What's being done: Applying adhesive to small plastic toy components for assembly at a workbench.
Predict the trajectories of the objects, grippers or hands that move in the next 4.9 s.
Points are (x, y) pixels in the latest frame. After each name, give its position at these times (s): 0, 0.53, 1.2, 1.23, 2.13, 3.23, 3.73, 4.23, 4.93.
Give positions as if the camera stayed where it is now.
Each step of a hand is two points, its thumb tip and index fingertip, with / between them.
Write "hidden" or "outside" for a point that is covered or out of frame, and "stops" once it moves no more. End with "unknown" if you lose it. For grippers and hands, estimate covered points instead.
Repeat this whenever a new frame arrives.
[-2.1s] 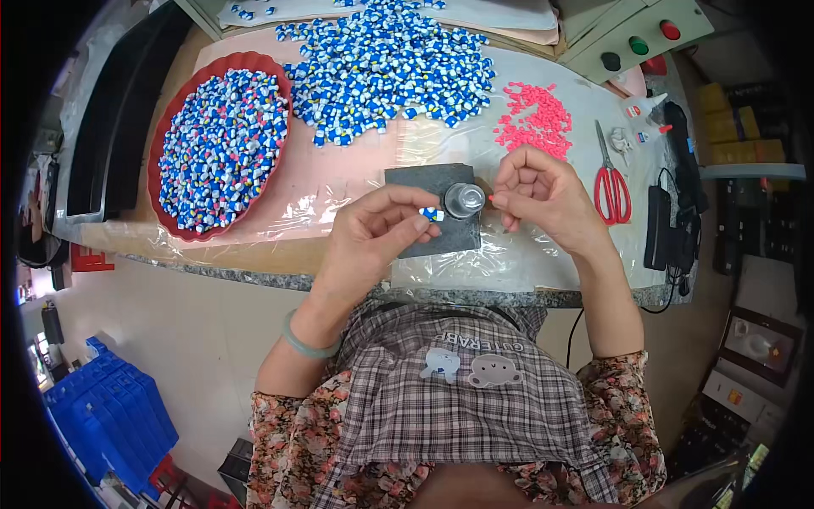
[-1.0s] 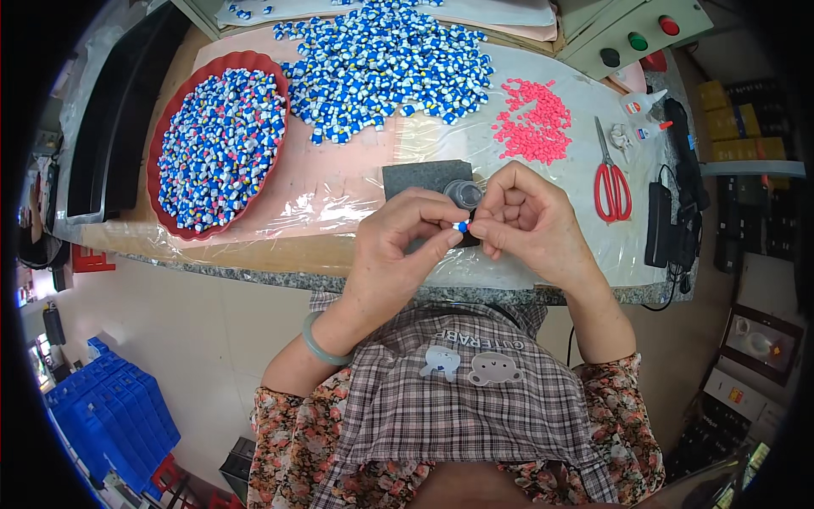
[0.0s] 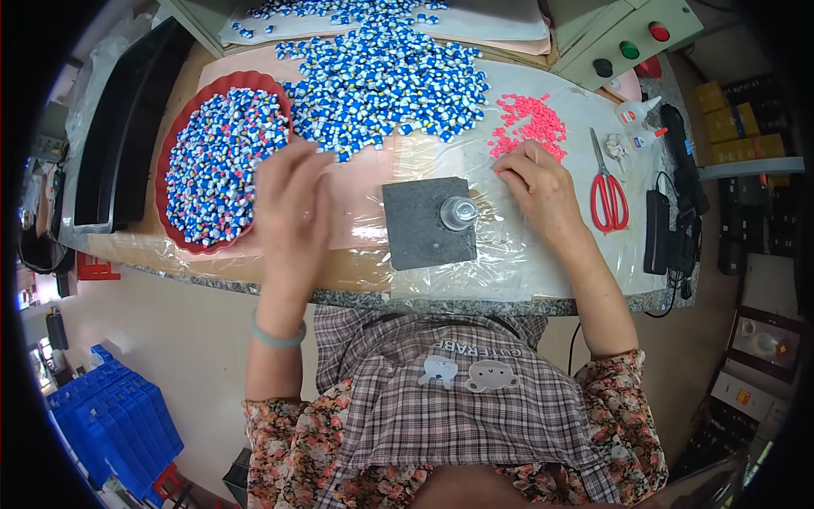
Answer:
blue and white toy figure: hidden hidden (414, 213) (415, 218) (457, 237) hidden hidden hidden hidden
tiny pink plastic piece: hidden hidden (482, 212) (481, 213) (467, 241) hidden hidden hidden hidden
left hand: (313, 176)/(321, 153) (403, 135)/(411, 130) (403, 205)/(416, 198) (403, 208)/(417, 202) (455, 245)/(458, 225) (222, 194)/(217, 173) (348, 160)/(335, 119) (388, 133)/(380, 109) (348, 75)/(363, 76)
right hand: (507, 174)/(506, 166) (508, 187)/(512, 183) (487, 216)/(495, 202) (485, 217)/(495, 202) (473, 248)/(489, 222) (508, 173)/(510, 166) (512, 170)/(514, 166) (520, 166)/(524, 163) (527, 164)/(527, 163)

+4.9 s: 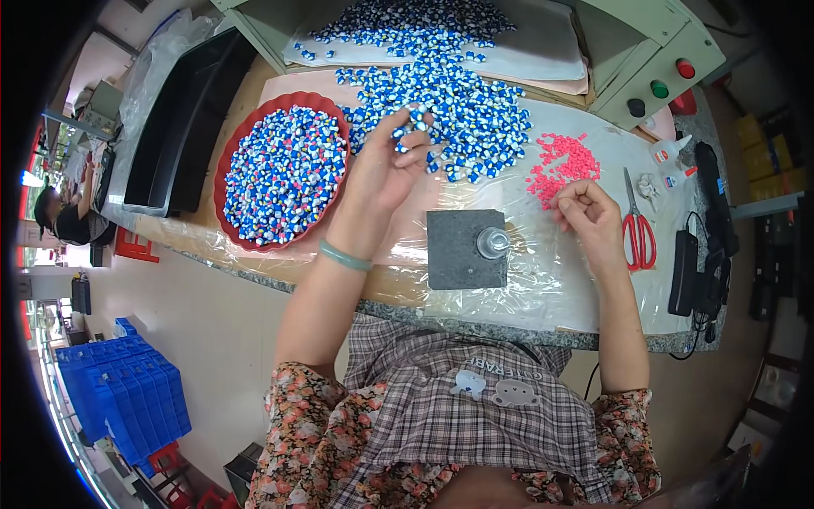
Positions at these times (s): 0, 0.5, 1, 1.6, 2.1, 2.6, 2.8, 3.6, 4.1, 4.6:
handful of blue and white toy figures: (410, 129) (398, 145) (407, 160) (399, 181) (385, 196) (412, 276) (412, 275) (413, 268) (402, 252) (433, 265)
blue and white toy figure: hidden hidden hidden (421, 173) (459, 269) (459, 269) (459, 271) (446, 257) (454, 252) (480, 257)
tiny pink plastic piece: hidden hidden hidden (534, 224) (535, 230) (540, 239) (536, 243) (515, 244) (513, 245) (508, 252)
left hand: (402, 109)/(416, 110) (386, 124)/(401, 120) (412, 137)/(429, 123) (417, 182)/(430, 161) (414, 185)/(422, 178) (443, 272)/(455, 255) (445, 279)/(460, 264) (436, 250)/(446, 251) (439, 247)/(455, 238) (472, 265)/(482, 249)
right hand: (560, 202)/(560, 200) (554, 208)/(549, 201) (557, 204)/(551, 202) (542, 221)/(536, 217) (540, 231)/(536, 227) (546, 238)/(542, 230) (541, 244)/(537, 235) (522, 244)/(528, 234) (516, 245)/(524, 233) (512, 251)/(526, 239)

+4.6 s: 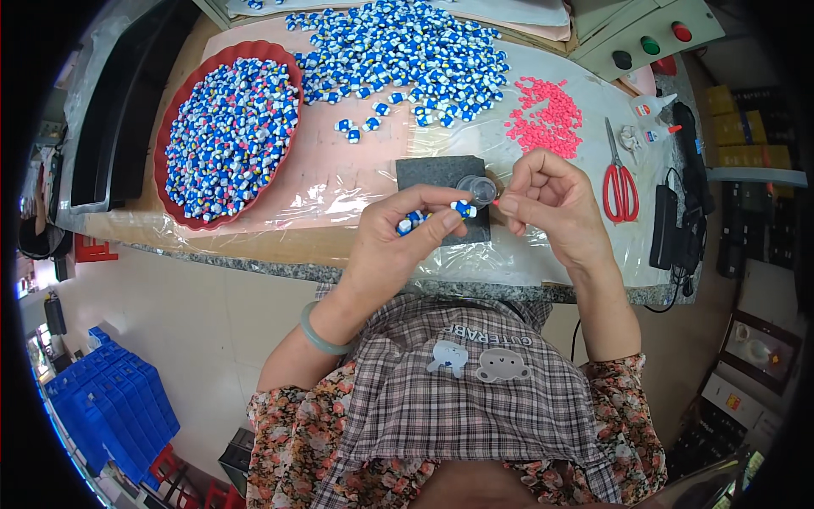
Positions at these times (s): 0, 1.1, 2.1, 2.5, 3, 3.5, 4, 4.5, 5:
handful of blue and white toy figures: (410, 221) (437, 254) (176, 180) (378, 209) (392, 225) (400, 226) (393, 217) (395, 221) (404, 227)
blue and white toy figure: (464, 209) (474, 237) hidden hidden hidden hidden hidden hidden hidden
blue and white toy figure: hidden hidden hidden hidden (417, 202) (424, 206) (437, 208) (449, 218) (458, 217)
tiny pink plastic piece: hidden hidden hidden hidden (529, 176) (506, 191) (501, 191) stops
left hand: (456, 218)/(465, 200) (466, 242)/(478, 224) (187, 145)/(183, 130) (379, 181)/(410, 168) (408, 207)/(423, 190) (411, 201)/(428, 183) (422, 208)/(437, 189) (436, 210)/(449, 202) (446, 219)/(458, 205)
right hand: (501, 202)/(516, 188) (484, 241)/(496, 221) (532, 162)/(537, 156) (533, 166)/(537, 160) (534, 174)/(532, 172) (509, 195)/(513, 187) (507, 193)/(509, 185) stops

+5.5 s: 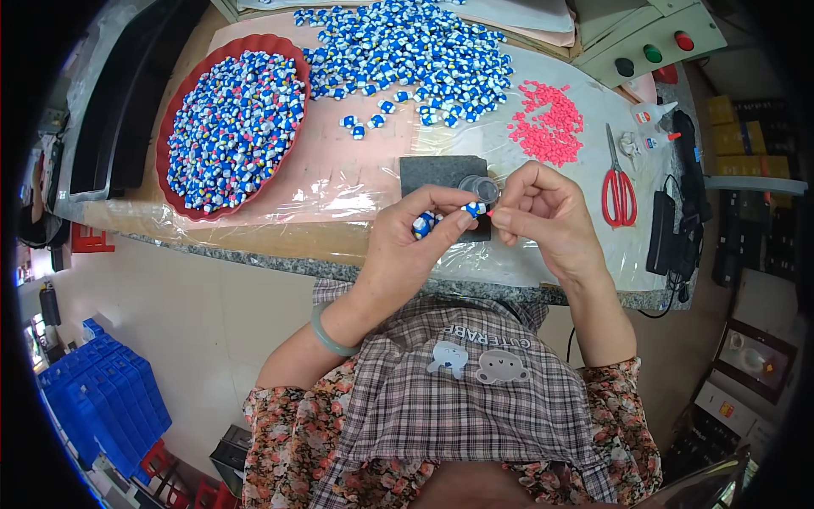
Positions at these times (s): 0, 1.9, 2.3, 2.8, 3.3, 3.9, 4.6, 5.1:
handful of blue and white toy figures: (425, 224) (272, 179) (399, 222) (397, 236) (400, 236) (398, 216) (392, 217) (405, 221)
blue and white toy figure: hidden hidden hidden (427, 216) (429, 214) (431, 210) (434, 211) (452, 208)
tiny pink plastic piece: hidden hidden hidden hidden (525, 185) (513, 194) (497, 196) (495, 202)
left hand: (468, 218)/(472, 201) (294, 148)/(311, 138) (402, 206)/(432, 185) (418, 207)/(433, 197) (420, 214)/(446, 196) (423, 215)/(440, 194) (422, 210)/(442, 195) (445, 218)/(456, 200)
right hand: (496, 216)/(510, 205) (537, 159)/(539, 154) (538, 167)/(539, 160) (534, 173)/(537, 167) (530, 186)/(530, 178) (520, 196)/(522, 188) (500, 193)/(511, 185) (501, 207)/(518, 192)

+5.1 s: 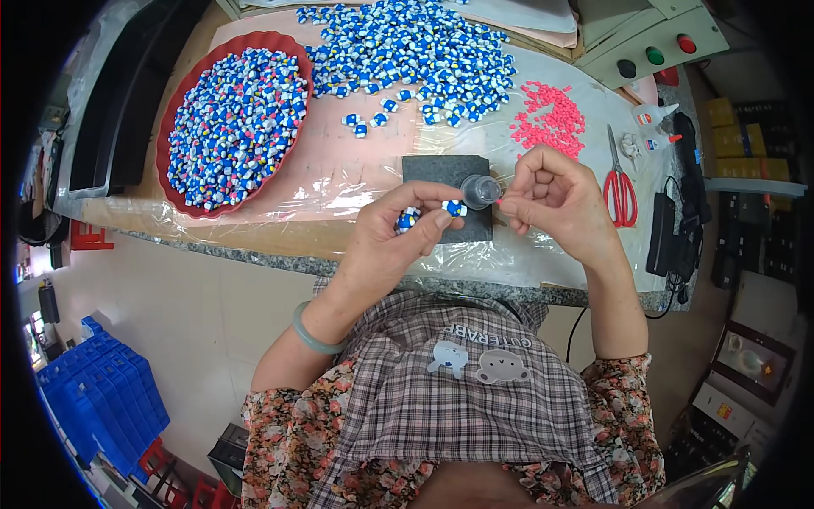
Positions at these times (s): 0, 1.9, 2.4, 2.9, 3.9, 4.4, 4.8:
handful of blue and white toy figures: (407, 220) hidden (401, 221) (417, 217) (398, 220) (409, 222) (423, 229)
blue and white toy figure: hidden hidden hidden hidden (430, 210) (452, 214) (466, 220)
tiny pink plastic piece: hidden hidden hidden (529, 178) (500, 192) (500, 201) (478, 221)
left hand: (447, 217)/(458, 199) (201, 145)/(198, 117) (394, 197)/(434, 174) (431, 214)/(444, 201) (431, 218)/(448, 203) (447, 221)/(464, 201) (462, 229)/(464, 212)
right hand: (503, 206)/(520, 191) (540, 164)/(540, 161) (528, 163)/(533, 160) (534, 181)/(530, 175) (502, 196)/(515, 184) (503, 201)/(520, 191) (483, 222)/(501, 209)

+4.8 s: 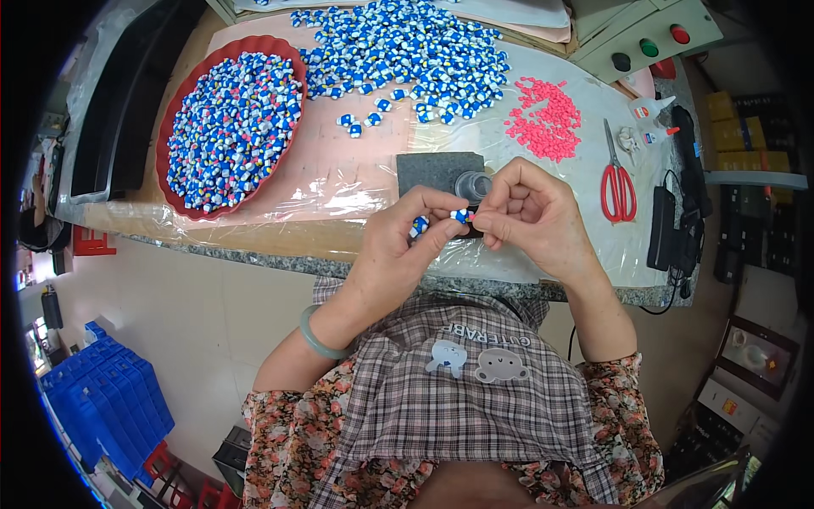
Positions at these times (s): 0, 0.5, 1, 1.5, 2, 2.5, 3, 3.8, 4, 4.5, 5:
handful of blue and white toy figures: (418, 227) (430, 235) (376, 227) (321, 219) (382, 228) (383, 235) hidden hidden hidden (404, 232) (420, 236)
blue and white toy figure: (460, 216) (463, 222) (301, 158) hidden hidden hidden hidden hidden hidden hidden hidden
blue and white toy figure: hidden hidden hidden hidden hidden hidden (421, 212) (441, 219) (441, 221) (448, 218) (461, 220)
tiny pink plastic piece: hidden hidden hidden hidden hidden hidden hidden (501, 189) (497, 190) (496, 192) (472, 221)
left hand: (457, 226)/(458, 209) (457, 230)/(461, 212) (296, 162)/(302, 143) (325, 180)/(332, 144) (386, 187)/(404, 182) (402, 193)/(432, 194) (417, 230)/(443, 184) (436, 227)/(451, 207) (432, 225)/(451, 208) (445, 227)/(455, 209) (453, 230)/(465, 206)
right hand: (478, 218)/(495, 205) (472, 227)/(495, 213) (543, 169)/(548, 163) (529, 155)/(530, 151) (529, 149)/(528, 144) (526, 154)/(529, 150) (527, 155)/(527, 151) (506, 191)/(512, 182) (500, 195)/(514, 183) (498, 191)/(518, 184) (479, 224)/(497, 214)

